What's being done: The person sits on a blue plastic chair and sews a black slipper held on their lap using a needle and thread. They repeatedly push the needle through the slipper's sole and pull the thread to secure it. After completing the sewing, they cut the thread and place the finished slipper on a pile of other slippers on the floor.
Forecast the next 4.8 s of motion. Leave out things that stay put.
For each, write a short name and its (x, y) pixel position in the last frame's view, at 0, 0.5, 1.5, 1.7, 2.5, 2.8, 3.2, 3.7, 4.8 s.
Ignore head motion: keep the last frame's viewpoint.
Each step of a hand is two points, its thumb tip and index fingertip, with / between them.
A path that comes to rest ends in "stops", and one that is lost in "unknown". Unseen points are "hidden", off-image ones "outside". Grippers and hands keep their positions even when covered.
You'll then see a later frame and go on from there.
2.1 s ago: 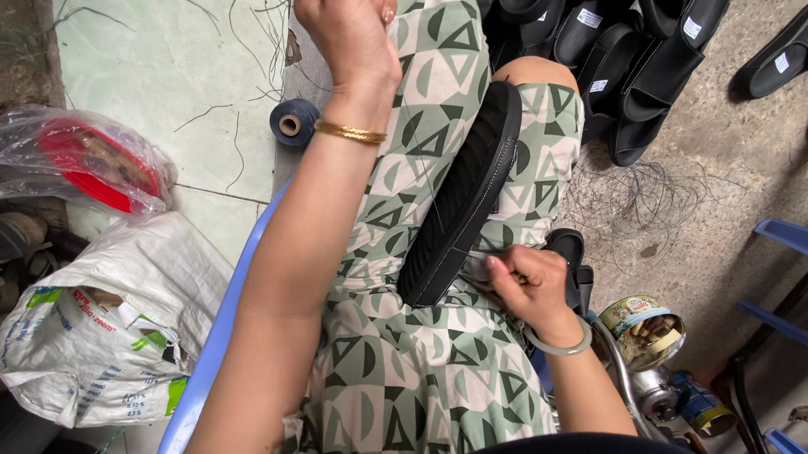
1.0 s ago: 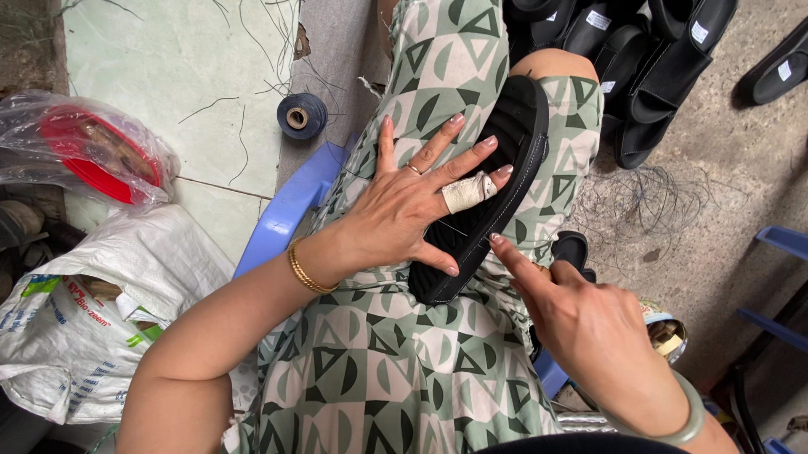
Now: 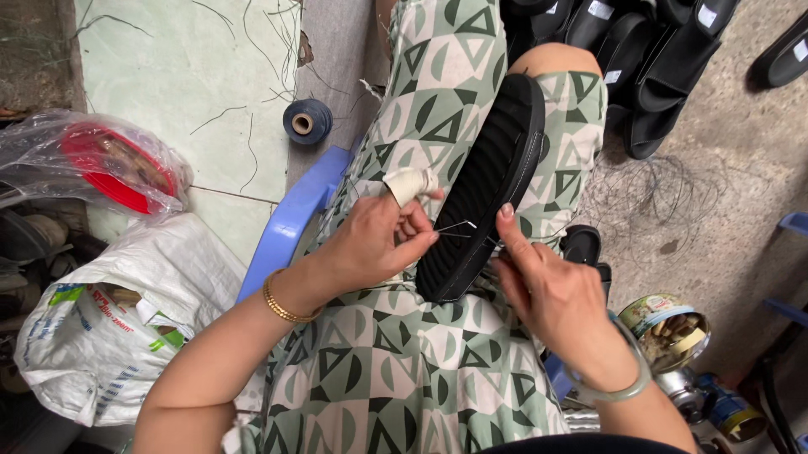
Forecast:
wooden-handled sewing awl: (508, 252) (526, 333) hidden hidden (534, 257) (529, 253) (520, 242) (521, 249) (559, 249)
strand of dark sewing thread: (452, 230) (487, 246) (491, 237) (507, 230) (457, 215) (457, 215) (457, 215) (461, 220) (493, 238)
left hand: (441, 238)/(444, 203) (462, 287)/(416, 280) (340, 94)/(369, 110) outside/(401, 39) (463, 262)/(502, 161) (462, 270)/(506, 150) (475, 270)/(523, 158) (447, 226)/(451, 193) (459, 283)/(405, 285)
right hand: (499, 263)/(505, 211) (544, 334)/(525, 326) (572, 243)/(582, 204) (563, 253)/(561, 264) (528, 276)/(503, 227) (521, 273)/(498, 225) (521, 255)/(502, 200) (503, 257)/(524, 204) (539, 258)/(543, 262)

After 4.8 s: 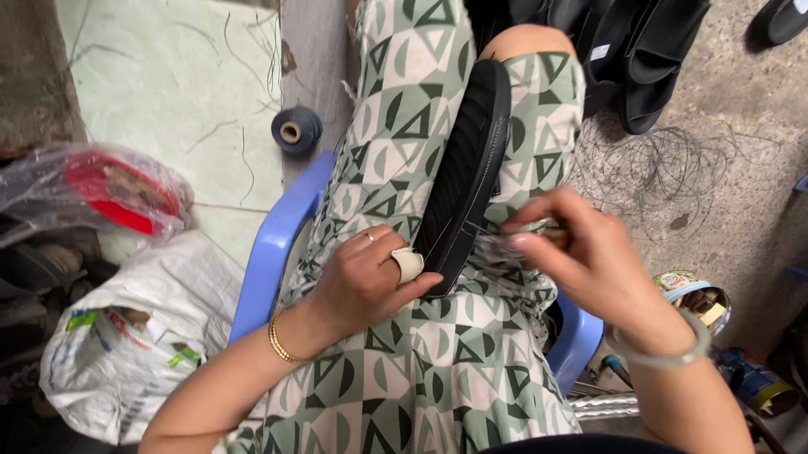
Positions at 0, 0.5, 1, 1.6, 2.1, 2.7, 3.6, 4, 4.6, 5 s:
black slipper: (466, 177) (458, 173) (458, 173) (458, 173) (462, 182) (457, 193) (461, 173) stops
wooden-handled sewing awl: (540, 236) (554, 231) (569, 225) (537, 228) (515, 230) (510, 229) (503, 227) (582, 240) (538, 232) (528, 237)
strand of dark sewing thread: (472, 230) (450, 213) (442, 186) (445, 204) (439, 202) (441, 202) (444, 201) (500, 223) (466, 216) (457, 210)
left hand: (443, 277)/(387, 283) (380, 205)/(362, 200) outside/(398, 36) (359, 138)/(351, 81) (446, 259)/(471, 139) (461, 257)/(486, 143) (436, 213)/(445, 171) (469, 244)/(424, 230) (421, 233)/(395, 237) (404, 213)/(392, 195)
right hand: (521, 246)/(525, 250) (594, 201)/(597, 207) (583, 218)/(585, 240) (560, 242)/(547, 199) (511, 257)/(486, 210) (490, 243)/(493, 204) (494, 236)/(494, 190) (595, 271)/(562, 202) (502, 244)/(509, 222) (492, 232)/(493, 228)

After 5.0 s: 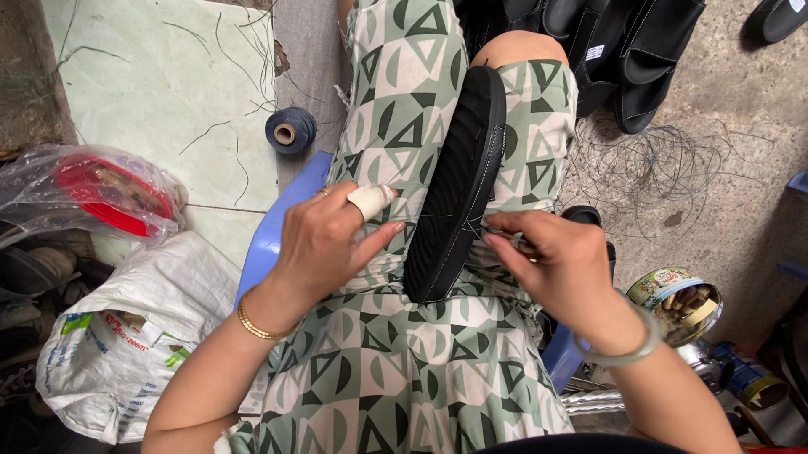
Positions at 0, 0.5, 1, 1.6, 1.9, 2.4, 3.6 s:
wooden-handled sewing awl: (523, 245) (534, 235) (564, 261) (518, 230) (529, 230) (501, 217) (538, 237)
strand of dark sewing thread: (452, 218) (481, 220) (483, 205) (442, 207) (442, 207) hidden (457, 193)
left hand: (399, 223)/(387, 205) (474, 130)/(472, 103) outside (453, 256)/(469, 129) (454, 255)/(477, 133) (463, 243)/(481, 127) (465, 228)/(445, 170)
right hand: (487, 240)/(488, 236) (536, 229)/(528, 198) (588, 219)/(579, 239) (516, 254)/(487, 206) (519, 258)/(491, 204) (494, 228)/(496, 164) (533, 240)/(504, 180)

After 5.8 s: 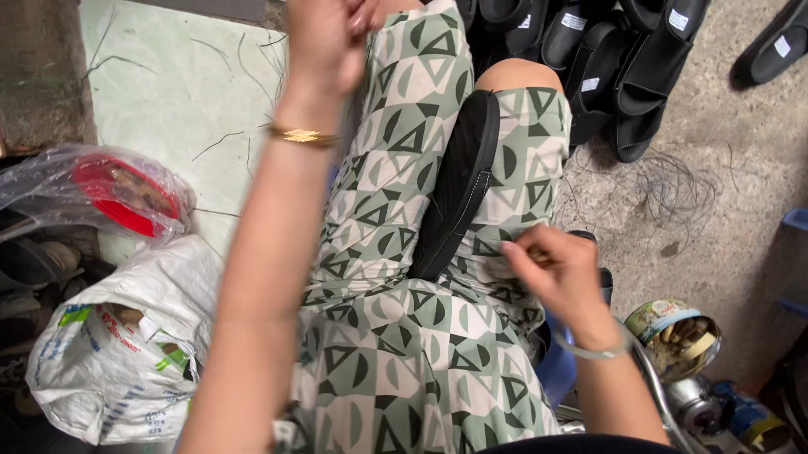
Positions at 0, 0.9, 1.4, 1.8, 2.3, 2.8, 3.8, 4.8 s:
black slipper: (458, 185) (452, 198) (445, 194) (454, 186) (458, 190) (449, 189) (449, 189) (453, 198)
wooden-handled sewing awl: (538, 256) (508, 248) (481, 233) (488, 243) (488, 251) (530, 281) (546, 309) hidden
strand of dark sewing thread: (438, 206) (421, 222) (425, 227) (427, 231) (433, 231) (438, 226) (453, 231) (434, 216)
right hand: (506, 243)/(521, 254) (492, 272)/(470, 230) (478, 248)/(480, 199) (474, 252)/(488, 193) (474, 254)/(482, 202) (525, 277)/(512, 281) (584, 273)/(572, 283) (496, 267)/(488, 203)

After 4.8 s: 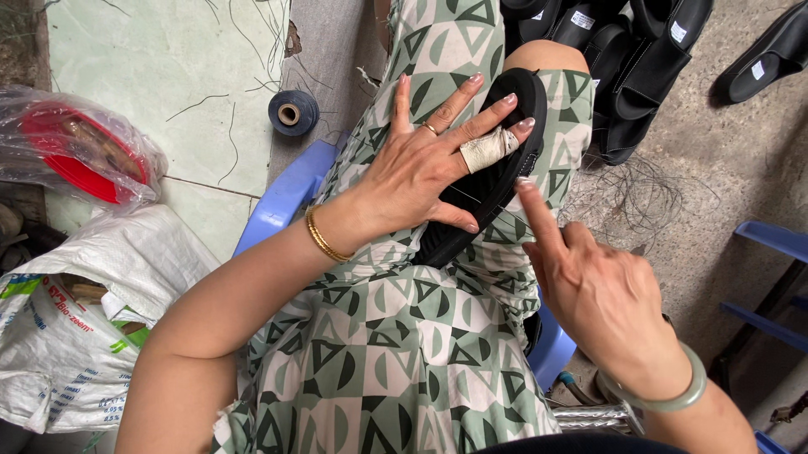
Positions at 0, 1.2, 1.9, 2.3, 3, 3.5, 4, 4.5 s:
black slipper: (487, 178) (498, 176) (493, 169) (493, 169) (490, 177) (486, 180) (497, 161) (507, 166)
wooden-handled sewing awl: hidden (600, 263) (544, 258) (544, 250) (543, 235) (535, 226) (522, 227) (535, 225)
strand of dark sewing thread: (465, 194) (503, 224) (496, 216) (472, 179) (469, 190) (469, 190) (482, 202) (481, 196)
left hand: (470, 233)/(525, 129) (455, 221)/(454, 174) (421, 164)/(433, 172) outside (465, 240)/(515, 134) (470, 235)/(520, 138) (460, 259)/(439, 260) (484, 220)/(473, 167)
right hand: (525, 252)/(527, 185) (573, 286)/(572, 228) (497, 254)/(501, 257) (572, 254)/(574, 284) (527, 258)/(511, 210) (513, 241)/(508, 207) (511, 238)/(523, 186) (534, 240)/(521, 187)

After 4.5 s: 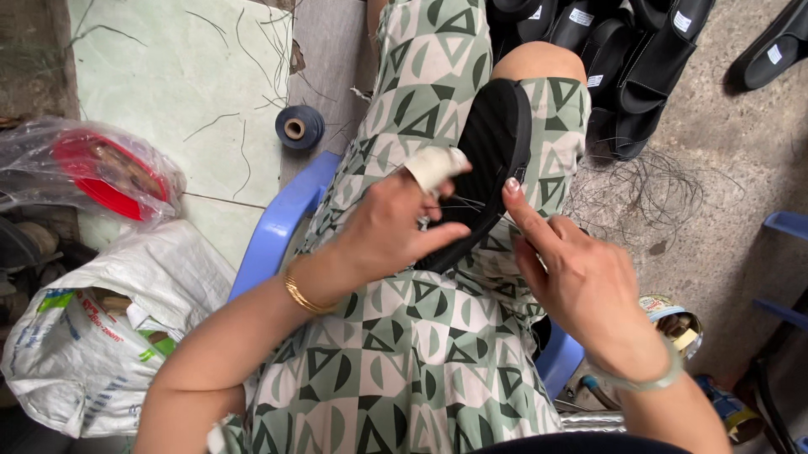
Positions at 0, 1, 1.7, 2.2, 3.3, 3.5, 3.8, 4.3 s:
black slipper: (485, 174) (466, 183) (466, 183) (468, 183) (468, 181) (462, 179) (465, 183) (472, 172)
wooden-handled sewing awl: (520, 228) (568, 270) (553, 248) (544, 235) (546, 233) (530, 223) (497, 219) (502, 224)
strand of dark sewing thread: (462, 204) (506, 226) (420, 176) (451, 192) (451, 192) (451, 192) (451, 192) (460, 201)
left hand: (469, 227)/(454, 177) (476, 123)/(476, 112) (359, 92)/(344, 46) (466, 241)/(496, 126) (467, 244)/(502, 129) (466, 237)/(499, 127) (465, 239)/(486, 130) (444, 219)/(452, 182)
right hand: (522, 243)/(502, 193) (601, 244)/(595, 260) (538, 256)/(520, 214) (531, 258)/(499, 206) (533, 258)/(502, 209) (514, 237)/(499, 204) (495, 228)/(504, 214) (499, 225)/(500, 190)

